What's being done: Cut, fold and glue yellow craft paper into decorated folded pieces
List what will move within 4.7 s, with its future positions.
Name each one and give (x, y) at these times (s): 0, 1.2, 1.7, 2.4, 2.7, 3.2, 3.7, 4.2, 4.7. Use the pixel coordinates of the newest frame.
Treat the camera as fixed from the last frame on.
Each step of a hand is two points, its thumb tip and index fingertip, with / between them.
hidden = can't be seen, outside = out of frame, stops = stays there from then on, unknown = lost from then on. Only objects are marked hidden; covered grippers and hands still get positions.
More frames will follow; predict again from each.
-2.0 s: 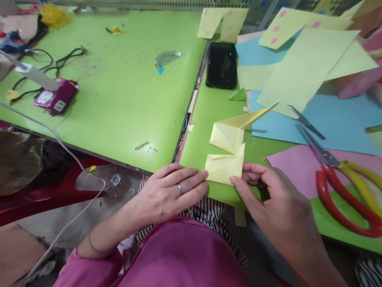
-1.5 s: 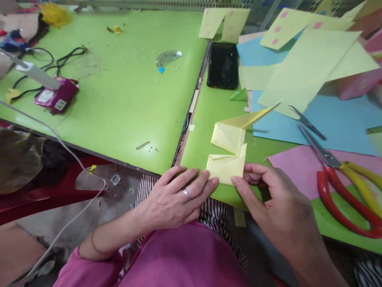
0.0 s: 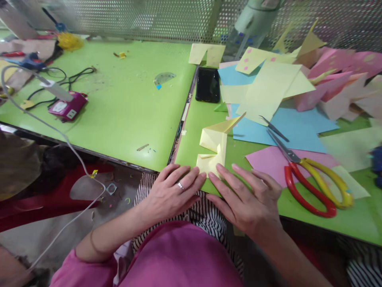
left hand: (198, 193)/(205, 175) (195, 193)/(204, 175) (199, 194)/(204, 175) (222, 225)/(218, 174) (220, 222)/(219, 175) (219, 222)/(218, 175) (212, 222)/(216, 176) stops
right hand: (209, 190)/(207, 174) (221, 164)/(224, 155) (221, 165)/(225, 156) (221, 164)/(225, 153) (224, 169)/(228, 157) (240, 185)/(227, 177) (251, 190)/(226, 182) (235, 182)/(221, 179) (234, 186)/(220, 182)

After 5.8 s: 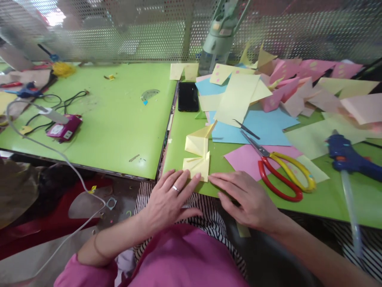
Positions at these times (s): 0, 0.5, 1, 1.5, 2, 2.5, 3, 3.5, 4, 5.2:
yellow folded paper glasses: (198, 156) (202, 154) (209, 147) (194, 144) (194, 144) (199, 147) (204, 156) (195, 147) (203, 163) (222, 146)
left hand: (202, 212)/(199, 175) (199, 178)/(195, 156) (176, 135)/(172, 124) (166, 149)/(164, 131) (158, 133)/(163, 120) (178, 136)/(181, 131) (199, 189)/(219, 184) (167, 147)/(165, 143) (183, 150)/(181, 131) (197, 165)/(195, 159)
right hand: (219, 188)/(208, 178) (218, 171)/(215, 158) (244, 152)/(243, 132) (231, 147)/(234, 130) (236, 145)/(235, 133) (213, 145)/(210, 132) (217, 153)/(213, 152) (236, 150)/(226, 138) (230, 157)/(224, 147) (253, 133)/(254, 132)

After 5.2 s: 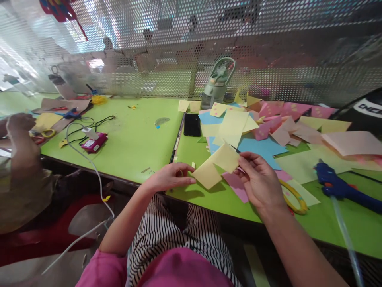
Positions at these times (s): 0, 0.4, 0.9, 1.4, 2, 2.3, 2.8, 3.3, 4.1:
yellow folded paper glasses: (216, 165) (214, 156) (217, 154) (213, 155) (217, 152) (218, 152) (219, 151) (215, 151) (212, 155)
left hand: (196, 179)/(195, 175) (196, 164)/(192, 167) (196, 163)/(192, 165) (194, 160)/(190, 161) (200, 162)/(193, 162) (200, 163)/(193, 161) (205, 167)/(196, 149) (202, 162)/(198, 154) (191, 152)/(192, 154)
right hand: (237, 156)/(240, 156) (226, 167)/(225, 165) (209, 176)/(212, 181) (209, 172)/(209, 171) (206, 172)/(207, 175) (206, 172)/(208, 177) (204, 170)/(206, 172) (203, 170)/(205, 172) (217, 172)/(215, 175)

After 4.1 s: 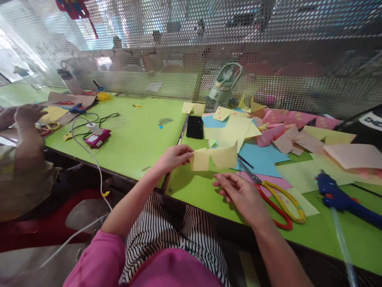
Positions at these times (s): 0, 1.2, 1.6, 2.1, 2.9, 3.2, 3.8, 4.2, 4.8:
yellow folded paper glasses: (213, 158) (208, 168) (203, 162) (205, 155) (205, 156) (209, 153) (213, 145) stops
left hand: (192, 154)/(193, 156) (196, 158)/(196, 155) (197, 153)/(195, 155) (197, 147)/(193, 149) (193, 147)/(194, 144) (197, 143)/(197, 144) (196, 139)/(198, 140) (218, 161)/(217, 159) (223, 188)/(223, 190)
right hand: (217, 175)/(215, 178) (242, 169)/(241, 167) (222, 160)/(221, 160) (221, 153)/(223, 157) (219, 156)/(217, 154) (224, 148)/(221, 148) (231, 143)/(228, 139) (340, 188)/(332, 191) (311, 198)/(308, 203)

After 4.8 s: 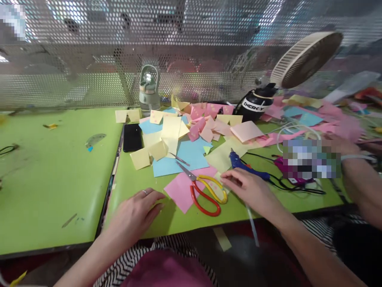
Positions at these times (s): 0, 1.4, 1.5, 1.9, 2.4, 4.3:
yellow folded paper glasses: (149, 154) (149, 154) (149, 154) (149, 154) (149, 154) (154, 164)
red and yellow scissors: (200, 186) (220, 165) (219, 163) (204, 152) stops
left hand: (159, 201)/(163, 200) (171, 202)/(174, 198) (172, 203)/(175, 198) (170, 205)/(174, 199) (152, 198)/(154, 189) (137, 160)/(137, 163)
right hand: (223, 177)/(223, 181) (223, 171)/(225, 168) (221, 167)/(224, 163) (213, 153)/(213, 151) (233, 148)/(234, 153) unknown

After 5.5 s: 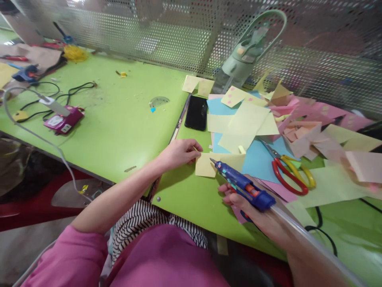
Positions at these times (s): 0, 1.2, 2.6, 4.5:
dark blue hot glue gun: (246, 187) (256, 186) (237, 179) (235, 179)
left hand: (199, 154)/(201, 154) (199, 164)/(202, 148) (200, 160)/(196, 162) (200, 160)/(195, 162)
right hand: (226, 192)/(225, 187) (234, 187)/(229, 185) (219, 181)/(226, 185) (215, 183)/(230, 188)

